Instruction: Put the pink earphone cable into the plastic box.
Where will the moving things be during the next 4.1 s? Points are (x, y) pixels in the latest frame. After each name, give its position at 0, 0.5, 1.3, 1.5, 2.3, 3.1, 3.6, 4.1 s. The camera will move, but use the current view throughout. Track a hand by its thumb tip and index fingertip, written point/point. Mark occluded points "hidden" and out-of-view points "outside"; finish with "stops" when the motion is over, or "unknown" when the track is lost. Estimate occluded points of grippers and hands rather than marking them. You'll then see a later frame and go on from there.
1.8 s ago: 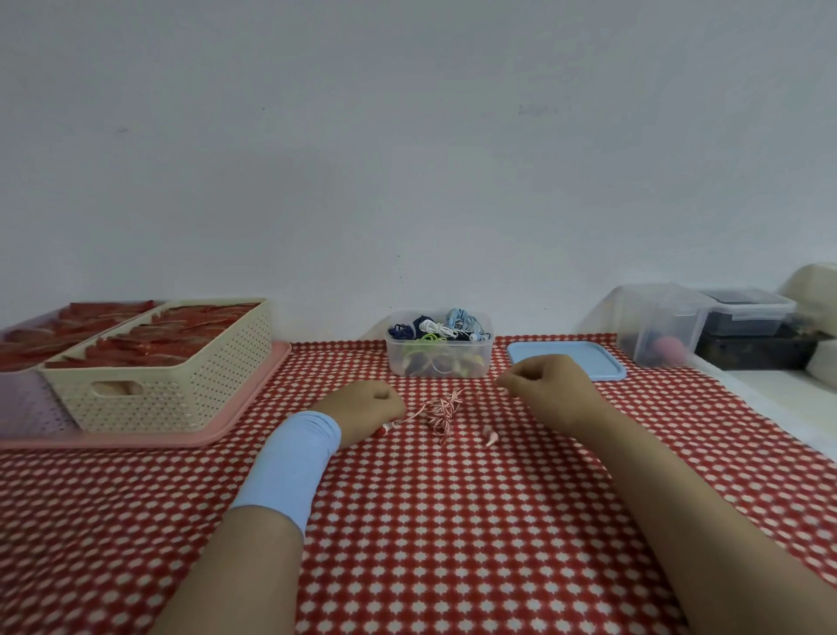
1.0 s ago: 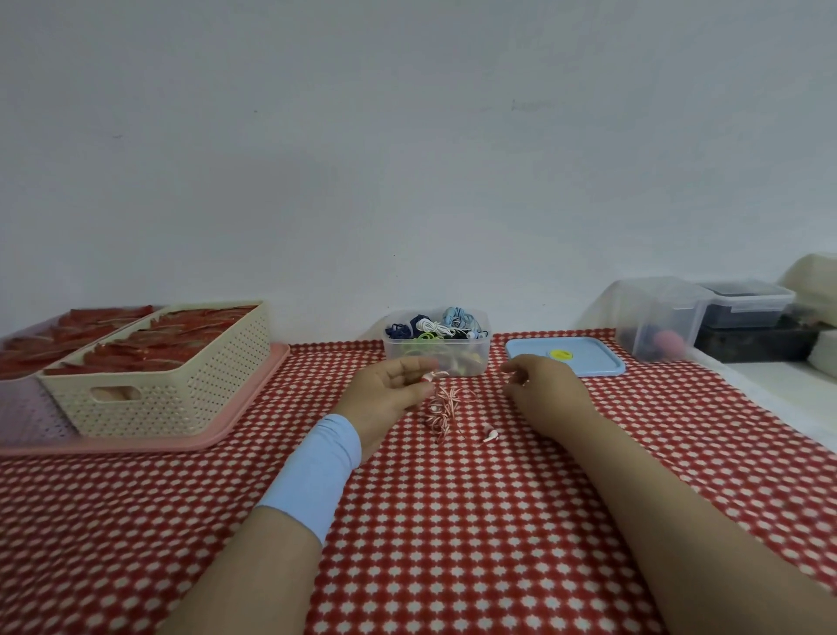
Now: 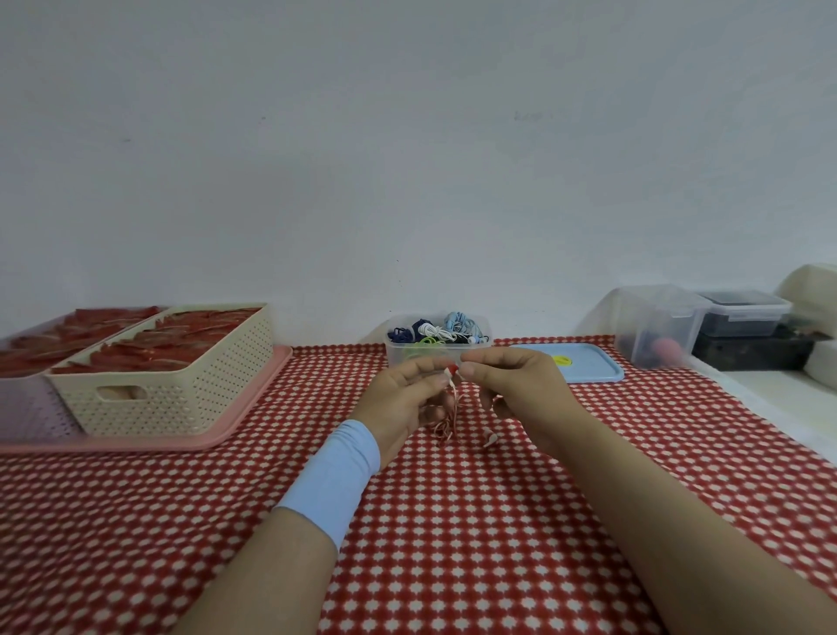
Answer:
left hand: (447, 379)/(459, 365) (449, 378)/(460, 368) (454, 385)/(465, 376) (456, 387)/(466, 377) (454, 383)/(462, 387) (453, 385)/(459, 382) (456, 394)/(464, 387) (458, 402)/(468, 392)
right hand: (460, 368)/(460, 361) (464, 367)/(453, 364) (464, 385)/(455, 382) (467, 384)/(460, 380) (464, 385)/(459, 377) (468, 375)/(458, 361) (465, 392)/(456, 379) (468, 399)/(459, 396)

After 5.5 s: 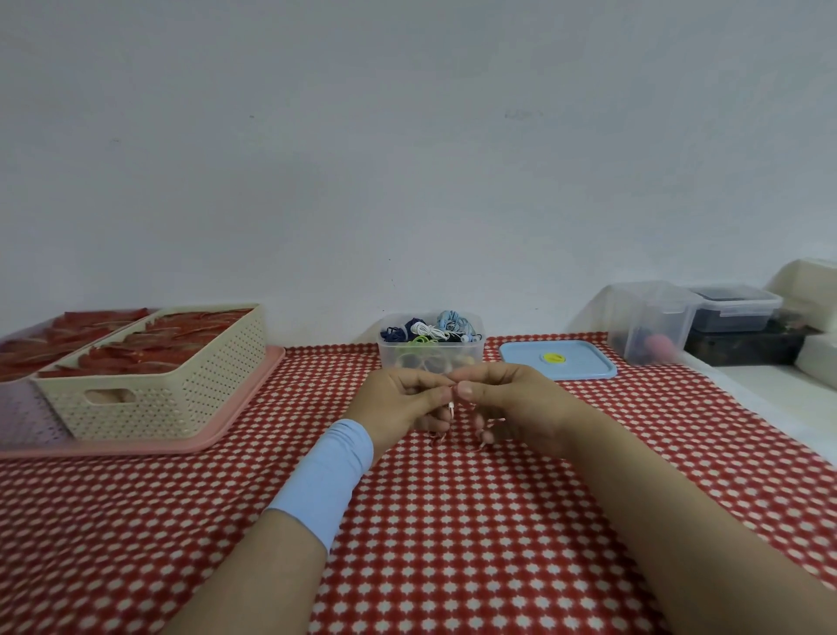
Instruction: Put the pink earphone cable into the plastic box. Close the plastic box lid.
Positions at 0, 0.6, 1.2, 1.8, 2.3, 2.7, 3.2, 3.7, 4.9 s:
pink earphone cable: (445, 423) (442, 423) (445, 423) (434, 289) (440, 317) (441, 327) (435, 333) (446, 338) (448, 336)
light blue plastic lid with yellow sticker: (557, 359) (557, 359) (557, 359) (557, 359) (557, 359) (557, 359) (557, 359) (557, 359) (553, 324)
left hand: (451, 394)/(459, 388) (446, 391)/(452, 384) (445, 402)/(449, 402) (434, 281)/(438, 278) (427, 314)/(434, 317) (437, 334)/(440, 332) (428, 333)/(421, 347) (438, 328)/(439, 316) (537, 329)/(533, 316)
right hand: (454, 392)/(443, 386) (451, 390)/(445, 384) (449, 438)/(431, 371) (440, 297)/(445, 295) (455, 341)/(465, 334) (448, 335)/(448, 333) (438, 333)/(462, 345) (457, 330)/(440, 334) (560, 339)/(560, 344)

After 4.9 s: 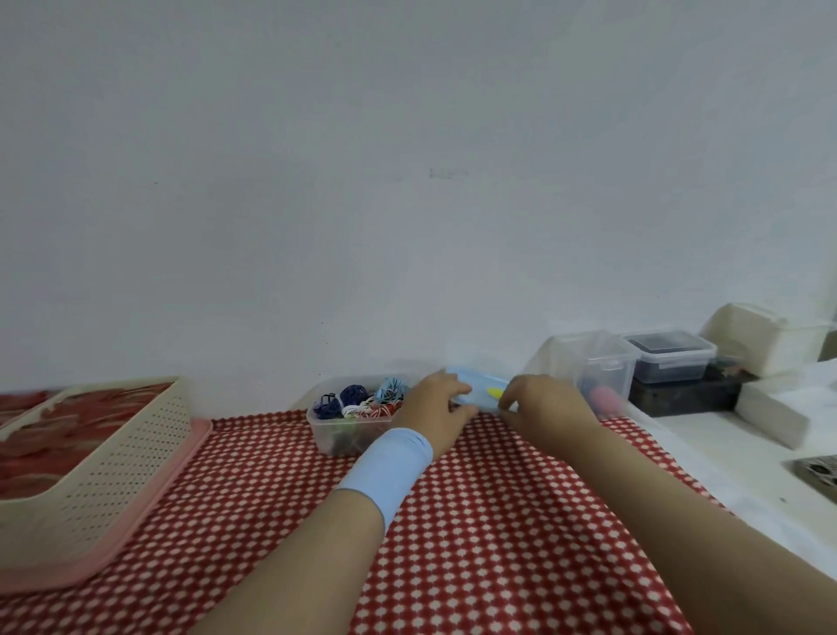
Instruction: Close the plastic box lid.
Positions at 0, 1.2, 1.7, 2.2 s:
light blue plastic lid with yellow sticker: (490, 391) (360, 395) stops
left hand: (473, 400)/(471, 382) (310, 406)/(313, 390) (331, 406)/(334, 387) (345, 402)/(336, 382)
right hand: (500, 406)/(501, 409) (401, 388)/(397, 383) (397, 390)/(396, 382) (397, 397)/(396, 382)

